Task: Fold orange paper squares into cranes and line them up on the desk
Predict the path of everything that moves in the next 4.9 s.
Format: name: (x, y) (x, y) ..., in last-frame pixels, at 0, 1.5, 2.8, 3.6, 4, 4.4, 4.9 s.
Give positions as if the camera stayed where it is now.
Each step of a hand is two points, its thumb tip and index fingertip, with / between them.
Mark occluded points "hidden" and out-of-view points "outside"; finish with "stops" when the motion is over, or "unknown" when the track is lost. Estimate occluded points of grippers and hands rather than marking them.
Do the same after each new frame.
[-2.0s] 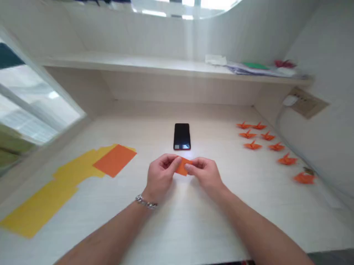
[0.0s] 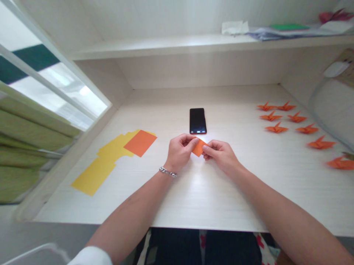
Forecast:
folded orange paper: (199, 147) (204, 148) (201, 149) (201, 155) (200, 157) stops
left hand: (199, 140)/(198, 141) (201, 143)/(203, 152) (201, 148)/(200, 146) (200, 151)/(200, 147) (197, 152)/(198, 149) (196, 153)/(198, 152) (198, 154)/(199, 152)
right hand: (202, 147)/(205, 152) (204, 145)/(206, 147) (205, 148)/(207, 146) (203, 153)/(201, 148) (204, 155)/(202, 149) (207, 146)/(201, 151) (202, 155)/(200, 154)

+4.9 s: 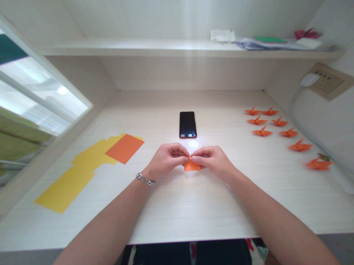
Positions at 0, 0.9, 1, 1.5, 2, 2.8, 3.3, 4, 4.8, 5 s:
left hand: (189, 159)/(189, 157) (187, 156)/(191, 155) (187, 156)/(191, 153) (187, 154)/(189, 152) (187, 154)/(188, 152) (188, 152)/(190, 149) (190, 152)/(188, 148) (190, 154)/(188, 148) (190, 154)/(190, 147) (185, 146)/(189, 144)

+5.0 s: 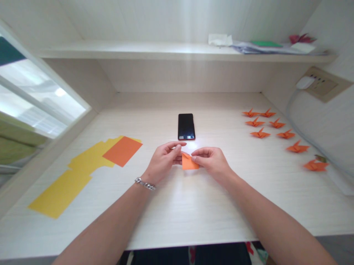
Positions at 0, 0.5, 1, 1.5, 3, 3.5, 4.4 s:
left hand: (184, 148)/(187, 146) (190, 159)/(188, 151) (189, 156)/(188, 153) (188, 161)/(189, 156) (190, 156)/(188, 150) (190, 156)/(183, 148) (189, 155)/(182, 147)
right hand: (192, 159)/(191, 156) (192, 161)/(190, 159) (193, 160)/(190, 161) (192, 162)/(191, 165) (190, 158)/(192, 161) (191, 160)/(191, 164) (196, 161)/(194, 165)

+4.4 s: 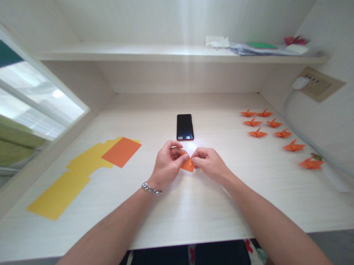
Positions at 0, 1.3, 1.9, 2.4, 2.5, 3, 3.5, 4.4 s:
folded orange paper: (188, 163) (190, 150) (188, 157) (188, 162) stops
left hand: (188, 155)/(180, 147) (193, 158)/(193, 152) (191, 158)/(191, 158) (190, 159)/(189, 157) (189, 159)/(188, 158) (189, 160)/(190, 160) (188, 160)/(188, 162) (189, 162)/(190, 164)
right hand: (194, 161)/(193, 164) (197, 148)/(196, 151) (193, 155)/(195, 155) (192, 159)/(193, 157) (192, 159)/(193, 157) (193, 159)/(192, 156) (195, 159)/(193, 154) (193, 157)/(192, 159)

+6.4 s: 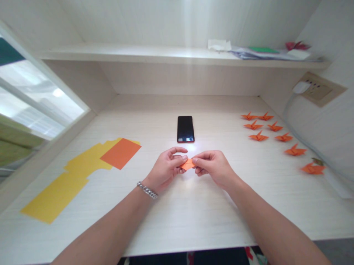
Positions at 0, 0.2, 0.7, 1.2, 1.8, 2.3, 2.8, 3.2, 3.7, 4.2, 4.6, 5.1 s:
folded orange paper: (188, 164) (188, 164) (189, 162) (188, 161) (189, 162) (189, 160) (187, 162) (188, 166) (188, 167) (187, 159) (189, 174) (196, 163)
left hand: (189, 158)/(187, 152) (189, 157)/(188, 152) (192, 168)/(190, 158) (191, 161)/(187, 154) (192, 160)/(191, 164) (190, 158)/(189, 161) (191, 159)/(189, 163) (191, 160)/(191, 166) (194, 165)/(193, 168) (186, 157)/(185, 161) (190, 169)/(192, 173) (188, 166)/(193, 158)
right hand: (192, 160)/(191, 161) (192, 159)/(192, 160) (193, 158)/(193, 159) (192, 159)/(191, 159) (194, 159)/(198, 154) (198, 153)/(197, 156) (194, 160)/(195, 164) (195, 162)/(195, 166) (196, 166)/(193, 169) (199, 157)/(197, 157) (198, 167)/(197, 170) (205, 157)/(206, 160)

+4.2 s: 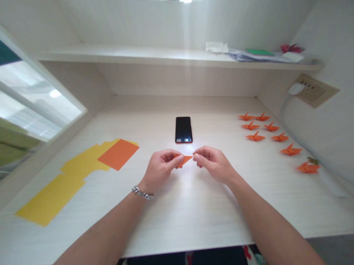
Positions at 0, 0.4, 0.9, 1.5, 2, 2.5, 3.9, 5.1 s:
folded orange paper: (185, 160) (187, 174) (194, 164) (190, 157) (191, 155) (191, 157) (190, 159) (190, 160)
left hand: (184, 157)/(183, 161) (188, 169)/(190, 173) (186, 167)/(191, 158) (188, 157)/(190, 158) (190, 158)/(190, 160) (190, 158)/(189, 160) (189, 155)/(190, 155) (188, 163)/(191, 159)
right hand: (197, 157)/(195, 158) (196, 167)/(195, 170) (203, 157)/(204, 161) (185, 166)/(193, 146) (197, 152)/(192, 152) (196, 153)/(195, 155) (199, 155)/(193, 154) (192, 156)/(193, 157)

